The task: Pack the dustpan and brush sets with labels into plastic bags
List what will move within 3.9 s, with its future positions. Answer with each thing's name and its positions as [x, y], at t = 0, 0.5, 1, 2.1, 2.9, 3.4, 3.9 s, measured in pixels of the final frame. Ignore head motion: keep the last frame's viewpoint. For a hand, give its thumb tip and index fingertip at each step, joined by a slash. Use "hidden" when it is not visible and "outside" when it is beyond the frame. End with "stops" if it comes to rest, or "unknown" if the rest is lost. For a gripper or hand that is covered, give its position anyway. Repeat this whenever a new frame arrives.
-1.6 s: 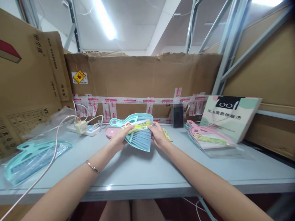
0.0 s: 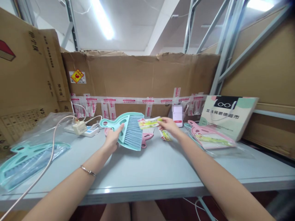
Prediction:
teal dustpan and brush set: [128, 130] [133, 134] [132, 131] [121, 131] [122, 132] hidden hidden
yellow-green paper label: [149, 123] [171, 136] stops
pink dustpan and brush set in clear bag: [210, 136] [210, 136] [210, 136] [207, 137] [211, 134] [134, 131] [127, 128]
yellow-green paper label: [213, 140] [213, 140] [213, 140] hidden [216, 136] [136, 132] [128, 130]
left hand: [126, 124]/[124, 124] [130, 127]/[129, 123] [127, 125]/[125, 119] [115, 130]/[120, 124] [118, 126]/[123, 125] [126, 122]/[128, 125] [113, 119]/[116, 120]
right hand: [157, 123]/[158, 124] [131, 131]/[131, 126] [134, 127]/[135, 126] [202, 131]/[201, 130] [234, 131]/[237, 133] [149, 116]/[154, 119] [140, 127]/[142, 127]

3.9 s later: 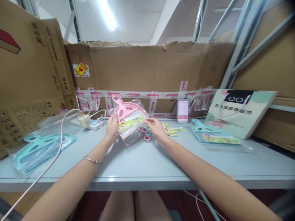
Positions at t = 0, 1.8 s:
yellow-green paper label: [131, 123] [171, 129]

